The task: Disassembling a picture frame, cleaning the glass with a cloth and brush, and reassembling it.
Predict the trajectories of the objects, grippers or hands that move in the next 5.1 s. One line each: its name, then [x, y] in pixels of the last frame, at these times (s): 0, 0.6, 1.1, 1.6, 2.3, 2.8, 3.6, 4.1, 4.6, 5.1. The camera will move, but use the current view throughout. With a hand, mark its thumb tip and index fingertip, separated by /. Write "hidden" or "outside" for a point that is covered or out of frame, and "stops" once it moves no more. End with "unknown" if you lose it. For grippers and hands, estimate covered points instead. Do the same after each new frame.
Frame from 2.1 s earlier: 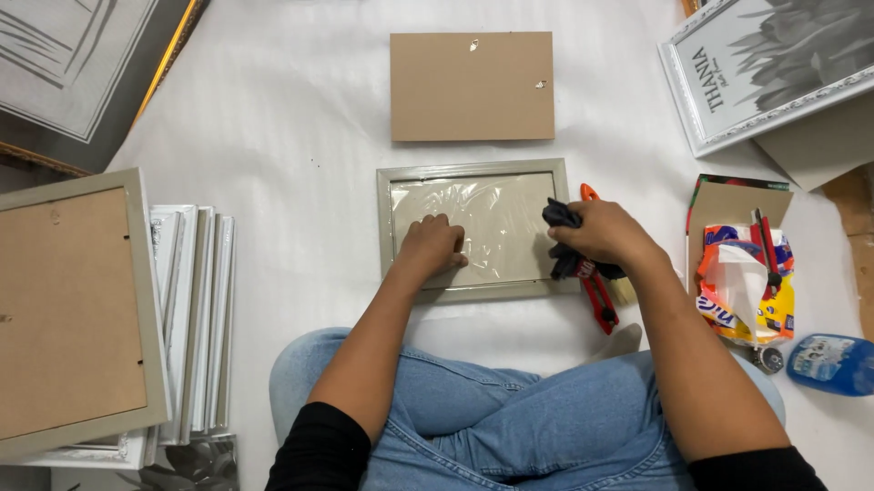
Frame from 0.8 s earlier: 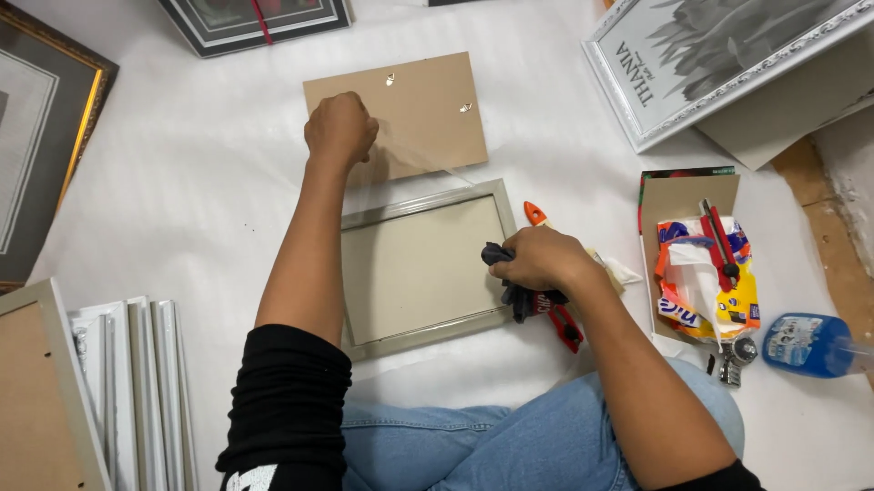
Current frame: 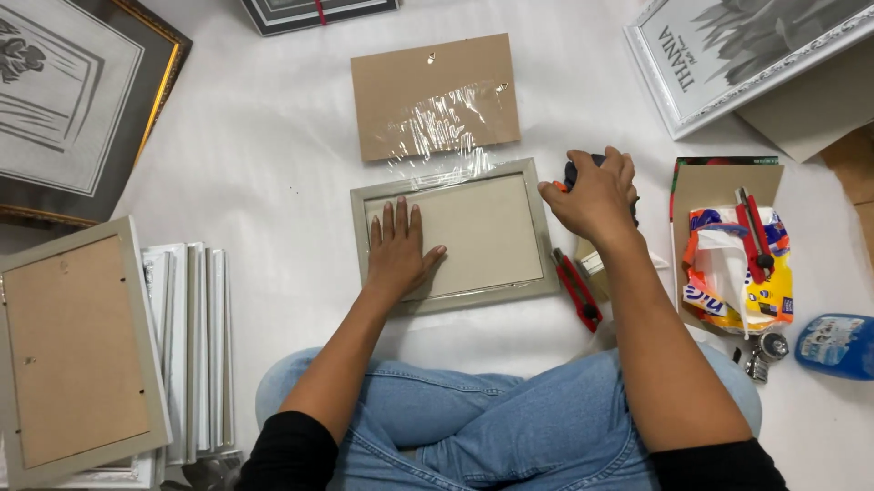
dark cleaning cloth: [598, 187] [599, 183] [598, 182] [610, 216] stops
beige cardboard sheet: [457, 237] [457, 237] [457, 237] [457, 237] [457, 237] [457, 237] [469, 241] [465, 243] [444, 250] [451, 225]
left hand: [444, 246]/[414, 210] [435, 207]/[402, 168] [410, 197]/[384, 161] [424, 279]/[382, 275] [433, 289]/[381, 281] [440, 290]/[387, 281] [446, 289]/[409, 273] [438, 269]/[419, 267] [401, 284]/[392, 255] [384, 271]/[377, 249]
right hand: [544, 186]/[574, 158] [540, 190]/[564, 165] [537, 191]/[559, 166] [529, 216]/[530, 202] [524, 225]/[532, 208] [522, 225]/[531, 208] [523, 233]/[532, 217] [531, 234]/[539, 221] [524, 223]/[545, 226] [547, 197]/[546, 190]

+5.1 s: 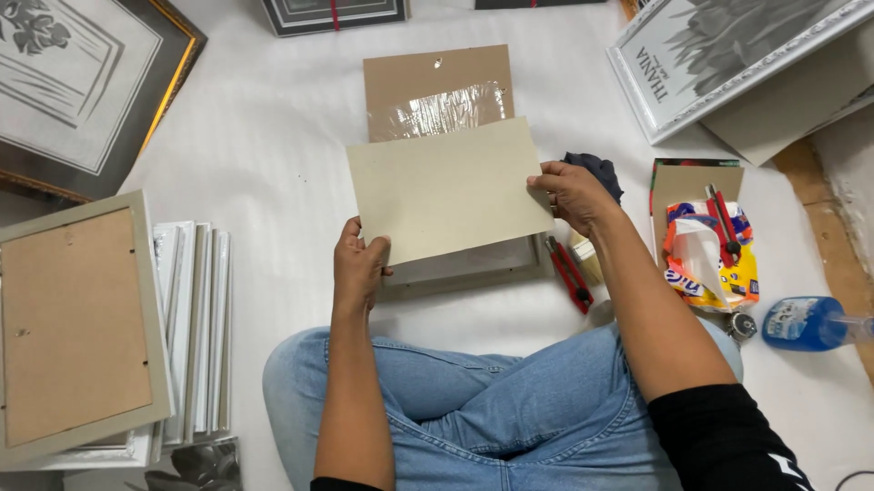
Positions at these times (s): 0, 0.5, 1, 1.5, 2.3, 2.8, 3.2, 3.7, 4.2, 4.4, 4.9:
beige cardboard sheet: [449, 191] [447, 158] [709, 59] outside [749, 116] stops
paintbrush with orange-tipped handle: [580, 245] [580, 245] [580, 245] [580, 245] [580, 245] [587, 237] [607, 210] [605, 180] [504, 195] [495, 200] [463, 219]
left hand: [385, 242]/[378, 223] [388, 221]/[378, 205] [450, 218]/[442, 212] [442, 217]/[440, 208] [435, 219]/[431, 213] [426, 208]/[421, 199] [411, 187]/[407, 170] [372, 209]/[352, 203] stops
right hand: [532, 180]/[531, 176] [558, 151]/[545, 151] [673, 110]/[684, 113] outside [595, 203]/[623, 175] [575, 239]/[592, 215] [589, 201]/[607, 191] [596, 179]/[599, 171] [510, 207]/[509, 198] [504, 205]/[500, 193] [466, 222]/[460, 215]

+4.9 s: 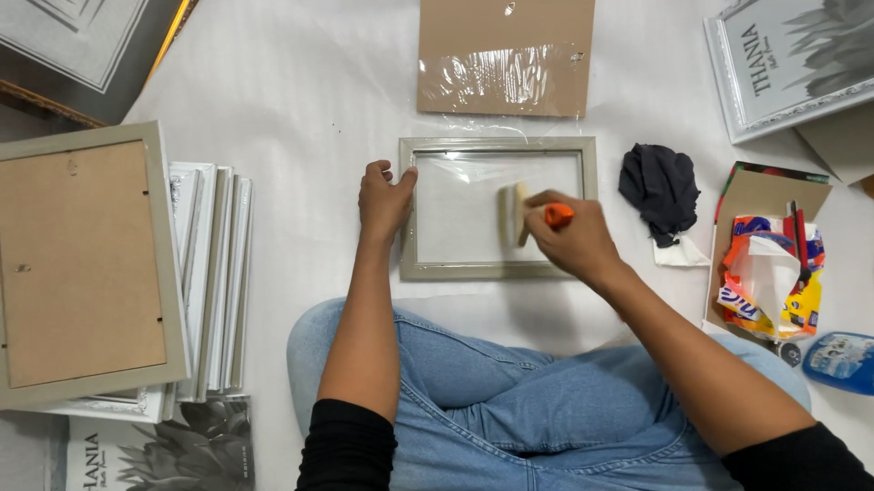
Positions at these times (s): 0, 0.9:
paintbrush with orange-tipped handle: [529, 214] [447, 237]
right hand: [532, 220]/[526, 208] [447, 225]/[449, 228]

